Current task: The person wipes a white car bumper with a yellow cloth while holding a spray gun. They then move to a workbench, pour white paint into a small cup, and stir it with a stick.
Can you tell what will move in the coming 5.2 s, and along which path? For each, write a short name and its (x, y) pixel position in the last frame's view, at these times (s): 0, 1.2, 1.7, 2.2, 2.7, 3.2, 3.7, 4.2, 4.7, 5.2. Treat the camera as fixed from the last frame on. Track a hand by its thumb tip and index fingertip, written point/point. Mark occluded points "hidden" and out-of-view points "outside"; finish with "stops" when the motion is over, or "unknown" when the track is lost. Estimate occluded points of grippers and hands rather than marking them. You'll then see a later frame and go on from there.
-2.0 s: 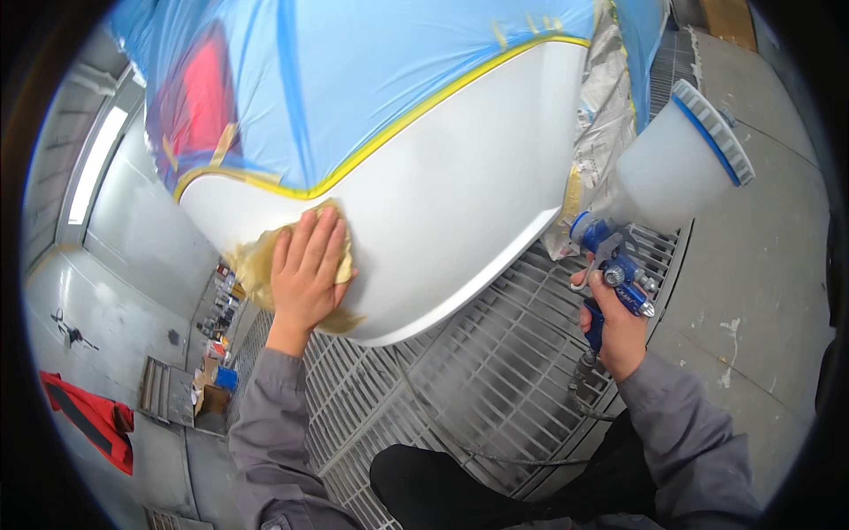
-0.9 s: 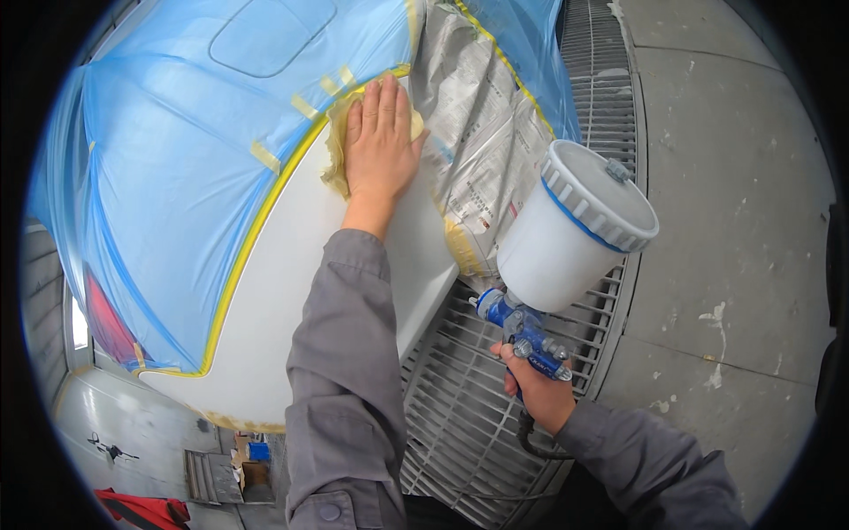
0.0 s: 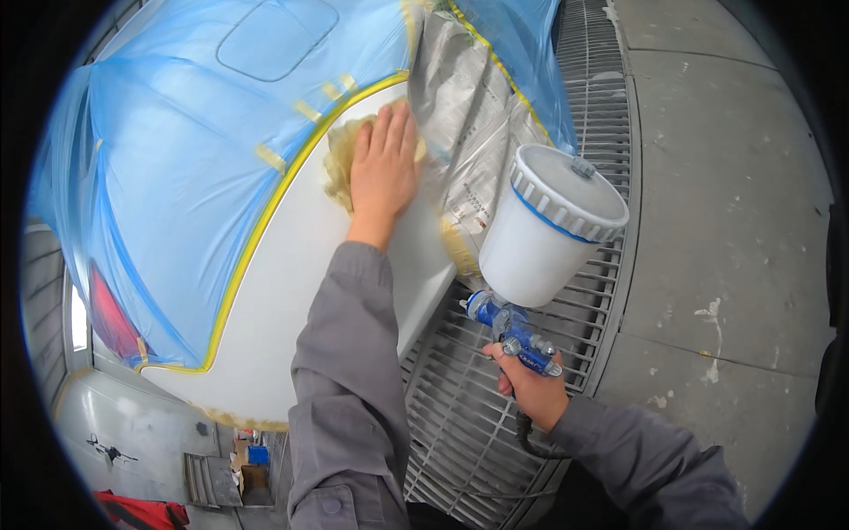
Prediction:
yellow cloth: (350, 159) (287, 269) (381, 290) (394, 285) (370, 316) (369, 340) (361, 356) (322, 408) (338, 306) (214, 393)
blue spray gun with white cup: (520, 289) (580, 350) (558, 387) (556, 385) (542, 384) (520, 398) (522, 391) (529, 394) (530, 402) (447, 444)
round spray cup lid: (572, 188) (663, 271) (608, 329) (605, 322) (573, 314) (565, 313) (554, 312) (565, 322) (578, 332) (487, 448)
air hose: (531, 444) (633, 447) (628, 451) (631, 454) (632, 453) (623, 465) (621, 467) (622, 465) (610, 474) (456, 523)
left hand: (420, 155)/(409, 115) (364, 265)/(350, 223) (426, 308)/(431, 272) (412, 318)/(429, 293) (386, 336)/(403, 314) (383, 360)/(387, 344) (390, 379)/(409, 355) (344, 417)/(365, 397) (394, 320)/(400, 286) (263, 387)/(241, 370)
right hand: (492, 351)/(493, 358) (546, 383)/(540, 382) (536, 408)/(532, 406) (536, 407)/(534, 400) (536, 405)/(533, 399) (514, 425)/(515, 410) (514, 424)/(514, 409) (512, 424)/(513, 416) (507, 431)/(508, 424) (432, 460)/(431, 450)

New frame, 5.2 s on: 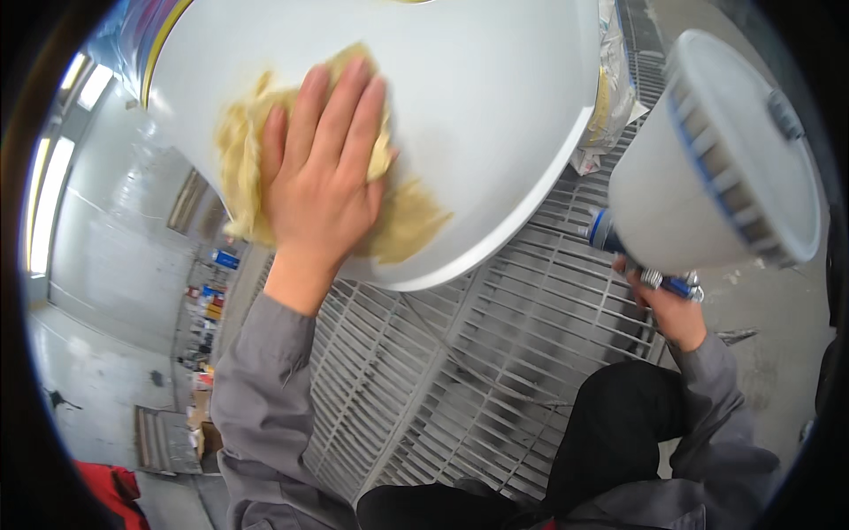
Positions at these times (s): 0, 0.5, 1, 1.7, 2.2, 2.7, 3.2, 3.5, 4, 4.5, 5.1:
yellow cloth: (263, 152) (288, 227) (374, 267) (495, 21) (502, 177) (233, 183) (422, 255) (324, 287) (263, 274) (243, 249) (220, 195)
blue spray gun with white cup: (663, 232) (597, 121) (657, 189) (681, 153) (695, 161) (635, 169) (603, 217) (588, 235) (519, 275) (484, 200) (135, 324)
round spray cup lid: (749, 146) (743, 98) (726, 35) (730, 76) (771, 105) (676, 45) (681, 17) outside outside hidden hidden
air hose: (659, 385) (447, 471) (545, 460) (634, 392) (672, 336) (592, 434) (533, 479) (520, 483) (476, 488) (418, 490) (168, 517)
left hand: (380, 149)/(377, 85) (342, 231)/(364, 197) (414, 281)/(448, 251) (549, 61)/(546, 23) (531, 197)/(547, 158) (321, 152)/(309, 92) (469, 236)/(475, 198) (371, 254)/(338, 233) (264, 235)/(235, 229) (260, 217)/(240, 183) (203, 157)/(225, 136)
right hand: (632, 278)/(625, 268) (570, 246)/(570, 201) (629, 259)/(625, 251) (666, 208)/(659, 227) (678, 202)/(665, 208) (621, 234)/(608, 248) (576, 302)/(577, 270) (556, 339)/(570, 295) (504, 372)/(513, 343) (462, 355)/(466, 338) (158, 413)/(165, 387)

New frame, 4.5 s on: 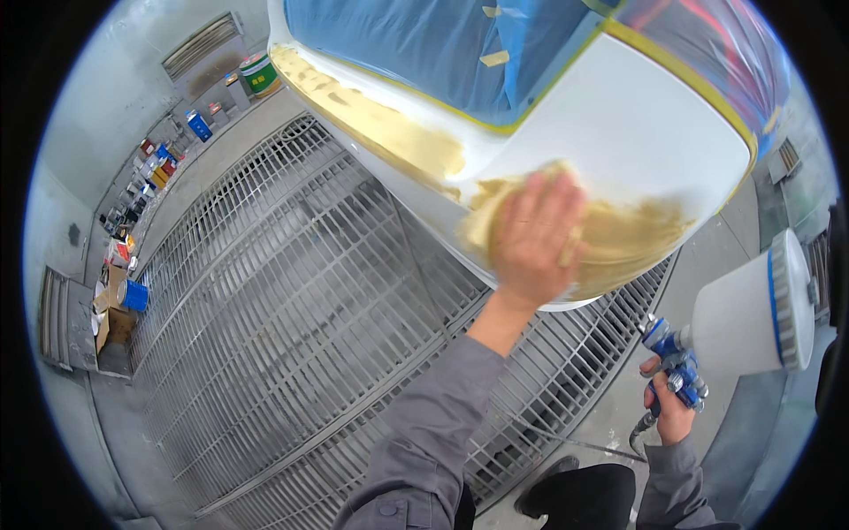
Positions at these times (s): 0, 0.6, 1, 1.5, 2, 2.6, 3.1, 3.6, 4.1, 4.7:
yellow cloth: (497, 219) (518, 170) (391, 158) (181, 200) (94, 238) (84, 245) (90, 239) (100, 263) hidden hidden
blue spray gun with white cup: (696, 338) (686, 368) (516, 286) (391, 101) (230, 23) (128, 54) (133, 96) (149, 154) (134, 182) (133, 187)
round spray cup lid: (793, 299) (809, 298) (660, 234) (496, 29) outside (129, 26) (128, 86) (145, 143) (128, 181) (119, 170)
air hose: (584, 445) outside (392, 425) (235, 208) (125, 141) (96, 121) (125, 140) hidden hidden hidden
left hand: (576, 232)/(579, 189) (571, 127)/(562, 107) (433, 161)/(444, 130) (273, 93)/(278, 90) (95, 237)/(105, 244) (83, 242)/(92, 247) (90, 248)/(89, 250) (100, 272)/(97, 273) (105, 191)/(103, 186) (121, 169)/(120, 164)
right hand: (656, 377)/(652, 370) (636, 428)/(641, 404) (441, 340)/(454, 333) (334, 141)/(335, 157) (199, 68)/(203, 75) (120, 75)/(126, 72) (131, 110)/(135, 110) (148, 168)/(150, 167) (137, 184)/(137, 181) (140, 186)/(139, 185)

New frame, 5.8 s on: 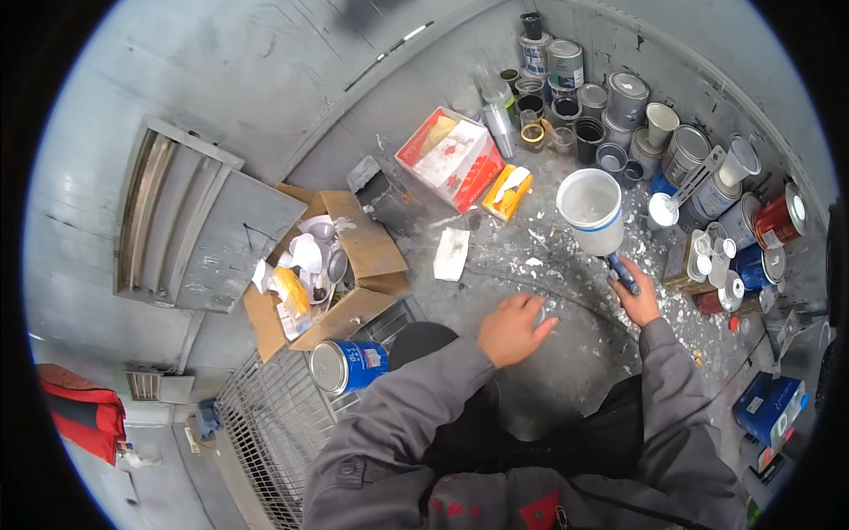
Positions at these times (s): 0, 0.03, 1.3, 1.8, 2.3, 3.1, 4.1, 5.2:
blue spray gun with white cup: (602, 241) (605, 240) hidden hidden (447, 171) (389, 327) (442, 339) (486, 79)
air hose: hidden hidden (710, 447) (662, 417) (561, 301) (498, 382) (542, 404) (577, 309)
left hand: (550, 322)/(539, 297) (553, 318)/(542, 294) (681, 443)/(681, 440) (563, 368)/(580, 367) (579, 408)/(577, 400) (481, 508)/(476, 505) (517, 481)/(509, 465) (613, 426)/(612, 410)

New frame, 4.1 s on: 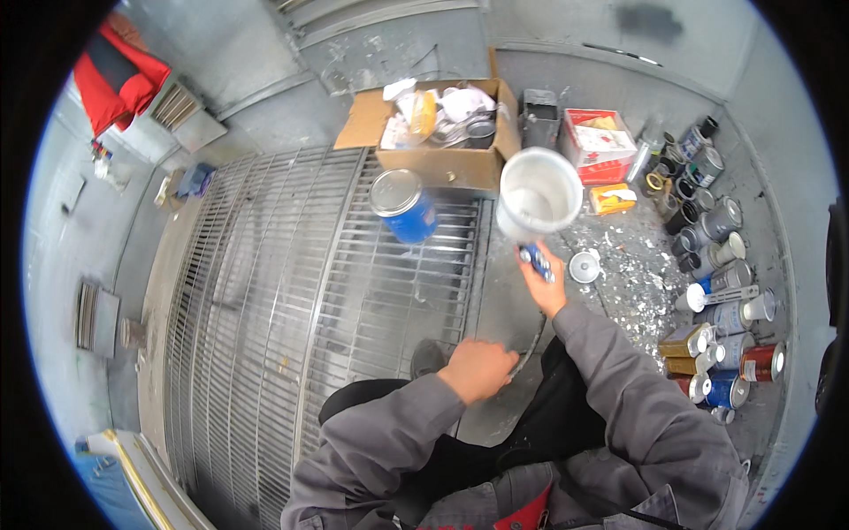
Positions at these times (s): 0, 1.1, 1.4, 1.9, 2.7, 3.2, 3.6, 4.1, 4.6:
blue spray gun with white cup: (533, 228) (680, 123) (609, 116) (580, 99) (683, 102) (740, 483) (733, 474) (728, 468) (728, 475)
air hose: (528, 351) (616, 293) (611, 294) (627, 290) (631, 300) (618, 425) (608, 411) (622, 410) (611, 407)
left hand: (503, 382)/(506, 364) (622, 368)/(627, 355) (621, 348)/(622, 344) (622, 336)/(619, 332) (636, 325)/(643, 319) (587, 354)/(609, 359) (622, 342)/(625, 334) (624, 339)/(634, 331) (645, 321)/(652, 317)
right hand: (519, 261)/(525, 244) (665, 165)/(680, 147) (618, 159)/(623, 135) (601, 124)/(590, 110) (674, 147)/(687, 139) (702, 478)/(710, 490) (699, 468)/(709, 478) (699, 458)/(698, 463) (684, 468)/(683, 482)

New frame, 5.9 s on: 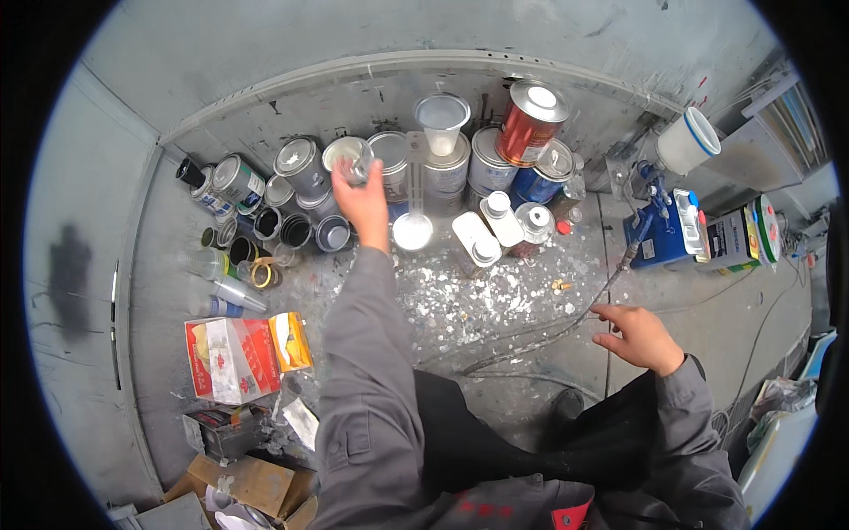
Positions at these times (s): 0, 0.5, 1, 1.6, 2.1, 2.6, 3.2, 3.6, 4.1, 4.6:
clear plastic cup: (353, 163) (375, 130) stops
clear plastic cup: hidden hidden hidden hidden hidden (214, 294) (211, 286) (207, 284) (197, 269) (388, 285)
left hand: (382, 162)/(347, 155) (366, 178)/(336, 167) (375, 317)/(374, 310) (460, 347)/(460, 338) (230, 296)/(227, 283) (239, 300)/(238, 293) (228, 297)/(231, 292) (227, 292)/(227, 290) (208, 290)/(205, 286) (409, 300)/(411, 293)
right hand: (597, 339)/(595, 308) (579, 330)/(572, 305) (576, 258)/(570, 248) (646, 239)/(650, 247) (582, 335)/(575, 316) (595, 359)/(588, 336) (577, 366)/(569, 341) (574, 370)/(567, 344) (567, 375)/(561, 349) (562, 401)/(552, 372)

